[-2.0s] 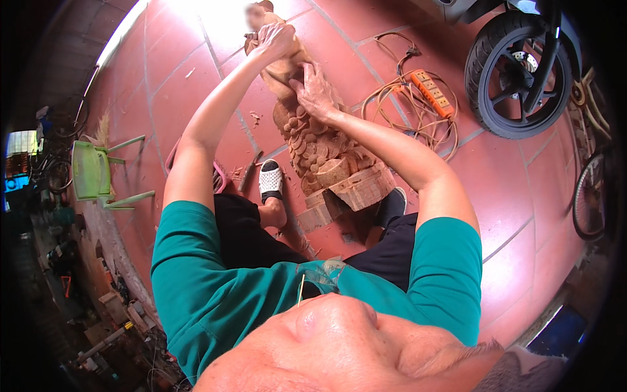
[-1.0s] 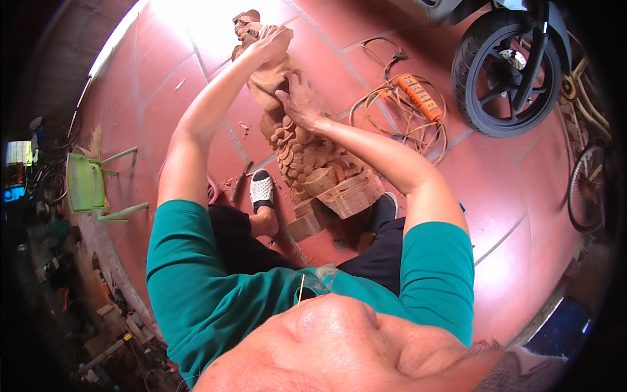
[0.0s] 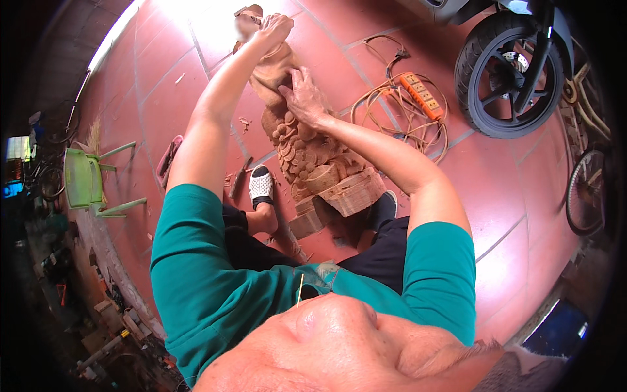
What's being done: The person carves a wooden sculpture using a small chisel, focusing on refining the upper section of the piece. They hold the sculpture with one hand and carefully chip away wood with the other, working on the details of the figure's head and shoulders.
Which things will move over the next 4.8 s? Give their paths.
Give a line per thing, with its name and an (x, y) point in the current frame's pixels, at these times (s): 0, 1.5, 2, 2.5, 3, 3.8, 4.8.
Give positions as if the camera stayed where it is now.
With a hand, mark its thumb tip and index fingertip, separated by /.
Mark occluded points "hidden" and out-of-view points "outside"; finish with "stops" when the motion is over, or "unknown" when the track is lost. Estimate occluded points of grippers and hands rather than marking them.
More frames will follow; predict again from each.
carved wooden statue: (302, 131) (302, 126) (295, 120) stops
small carving chisel: hidden hidden (291, 47) (310, 40) (322, 35) (321, 31) (319, 38)
left hand: (284, 28)/(283, 30) (279, 43)/(279, 43) (300, 68)/(304, 52) (299, 82)/(297, 73) stops
right hand: (282, 88)/(290, 71) (292, 78)/(296, 67) (296, 49)/(290, 52) (296, 42)/(302, 44) (296, 44)/(303, 38) (296, 36)/(300, 32) (293, 41)/(299, 38)

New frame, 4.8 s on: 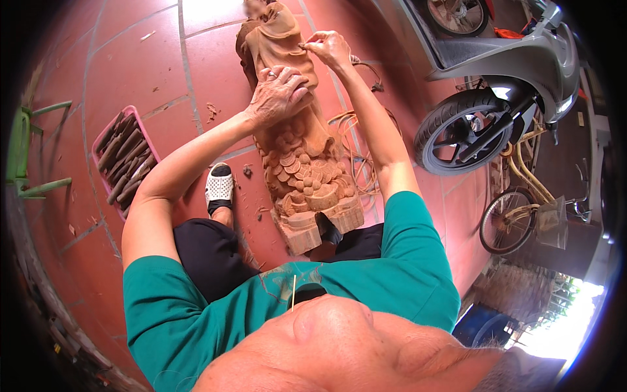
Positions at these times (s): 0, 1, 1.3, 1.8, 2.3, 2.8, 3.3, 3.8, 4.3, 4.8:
small carving chisel: (328, 52) (333, 47) (330, 38) (330, 40) (330, 37) (324, 44) (331, 45) (332, 51) (333, 47) (330, 44)

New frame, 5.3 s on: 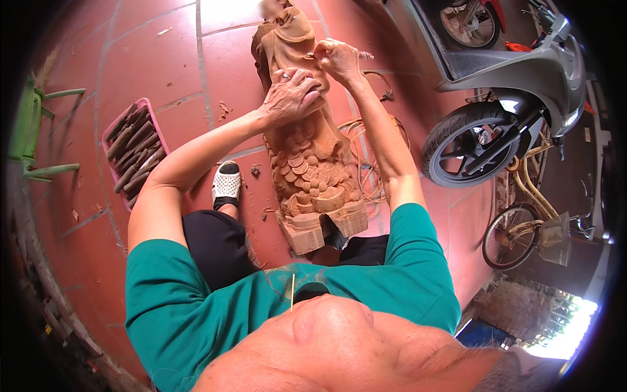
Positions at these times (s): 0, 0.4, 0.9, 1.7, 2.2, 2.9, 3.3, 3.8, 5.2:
small carving chisel: (341, 55) (316, 58) (343, 58) (335, 56) (340, 60) (342, 62) (338, 56) (326, 56) (329, 52)
right hand: (319, 53)/(316, 54) (296, 53)/(292, 50) (322, 55)/(321, 54) (317, 53)/(310, 51) (319, 54)/(318, 52) (323, 56)/(322, 56) (315, 46)/(317, 46) (307, 54)/(300, 50) (303, 51)/(303, 51)

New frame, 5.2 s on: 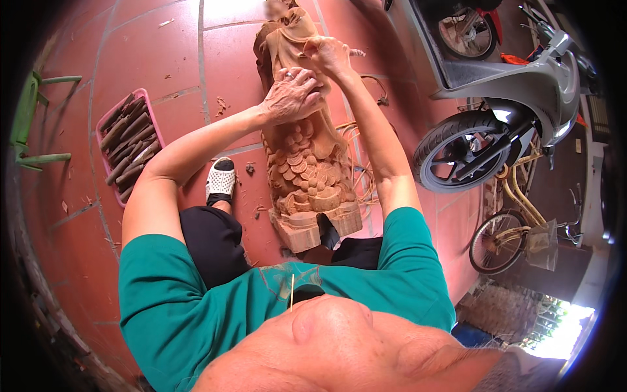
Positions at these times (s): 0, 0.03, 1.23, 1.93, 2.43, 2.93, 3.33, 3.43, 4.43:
small carving chisel: (331, 52) (332, 54) (346, 58) (347, 45) (338, 68) (342, 67) (341, 62) (341, 66) (345, 69)
left hand: (319, 104)/(317, 90) (320, 104)/(317, 90) (316, 100)/(315, 90) (315, 100)/(315, 90) (313, 96)/(319, 81) (302, 99)/(313, 80) stops
right hand: (306, 50)/(305, 49) (305, 50)/(305, 50) (323, 54)/(322, 54) (323, 46)/(322, 48) (321, 63)/(321, 61) (321, 57)/(323, 56) (321, 49)/(323, 48) (321, 55)/(322, 54) (324, 59)/(325, 58)

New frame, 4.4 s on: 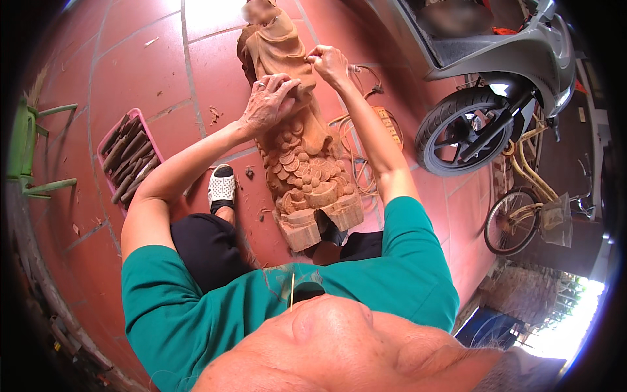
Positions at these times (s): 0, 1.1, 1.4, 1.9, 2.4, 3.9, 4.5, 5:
small carving chisel: (329, 64) (331, 65) (323, 71) (323, 69) (313, 82) (283, 44) (287, 43) (258, 54)
left hand: (289, 100)/(298, 80) (290, 100)/(298, 79) (290, 101)/(296, 79) (292, 100)/(299, 79) (274, 87)/(276, 73) (294, 54)/(292, 51) (293, 51)/(292, 48) (277, 58)/(273, 54)
right hand: (306, 57)/(307, 56) (306, 60)/(306, 58) (301, 67)/(301, 65) (296, 69)/(300, 67) (306, 82)/(312, 67) (303, 145)/(311, 122) stops

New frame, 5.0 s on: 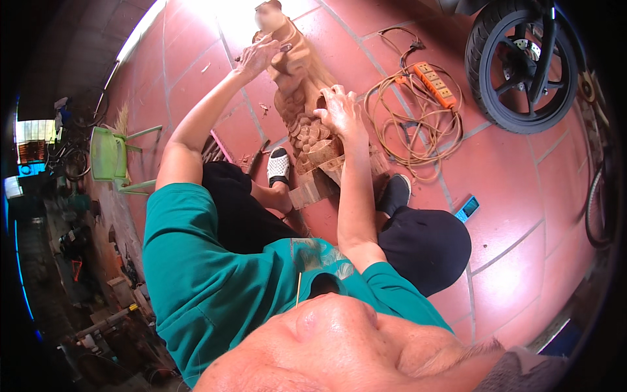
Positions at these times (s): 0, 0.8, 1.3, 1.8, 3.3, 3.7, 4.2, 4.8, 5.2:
small carving chisel: (265, 52) (283, 49) (264, 52) (270, 53) (276, 52) (276, 48) (279, 49) (277, 51) (294, 38)
left hand: (281, 49)/(279, 47) (293, 43)/(296, 37) (270, 52)/(273, 48) (284, 48)/(286, 44) (289, 50)/(294, 50) (297, 45)/(297, 47) (294, 46)/(294, 47) (291, 49)/(288, 52) (307, 39)/(306, 40)

